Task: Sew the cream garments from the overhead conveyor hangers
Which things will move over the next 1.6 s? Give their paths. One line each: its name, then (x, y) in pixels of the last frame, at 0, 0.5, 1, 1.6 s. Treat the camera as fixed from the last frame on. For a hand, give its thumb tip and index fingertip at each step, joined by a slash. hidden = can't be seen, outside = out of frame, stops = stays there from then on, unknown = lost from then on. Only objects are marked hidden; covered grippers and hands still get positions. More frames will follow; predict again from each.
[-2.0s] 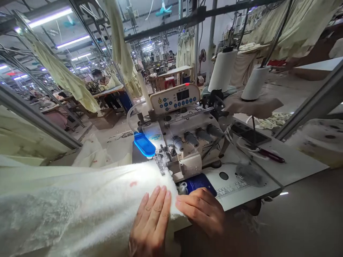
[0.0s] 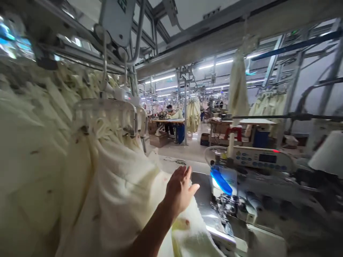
cream fleece garment with red print: (137, 200) (122, 183) stops
cream fleece garment with red print: hidden hidden (67, 187) (48, 214)

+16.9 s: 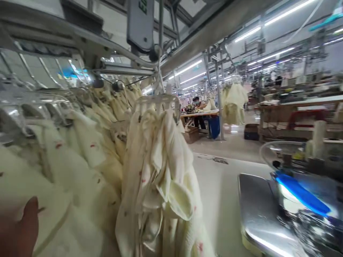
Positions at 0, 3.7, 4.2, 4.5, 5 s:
cream fleece garment with red print: hidden hidden (63, 206) (107, 231) (161, 205)

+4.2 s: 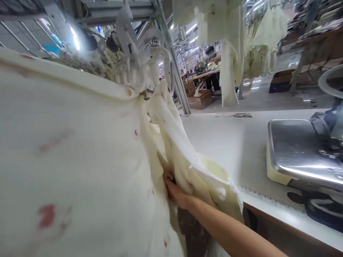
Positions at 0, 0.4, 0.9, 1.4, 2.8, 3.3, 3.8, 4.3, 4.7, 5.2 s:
cream fleece garment with red print: (107, 164) (148, 176) (186, 157) (187, 150) (217, 147) (218, 151) (217, 146) (221, 153) (221, 154) (217, 156)
right hand: (164, 170)/(154, 183) (234, 174)/(209, 201) (309, 233)/(290, 220) (307, 176)/(291, 164) outside outside outside unknown

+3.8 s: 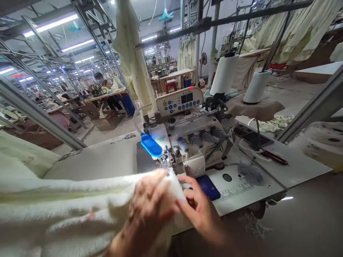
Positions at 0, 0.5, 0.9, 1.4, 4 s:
cream fleece garment with red print: (83, 211) (80, 228) (84, 226) (83, 230) (62, 231)
left hand: (173, 195)/(168, 181) (169, 229)/(179, 221) (177, 244)/(186, 235) (179, 231)/(183, 219) unknown

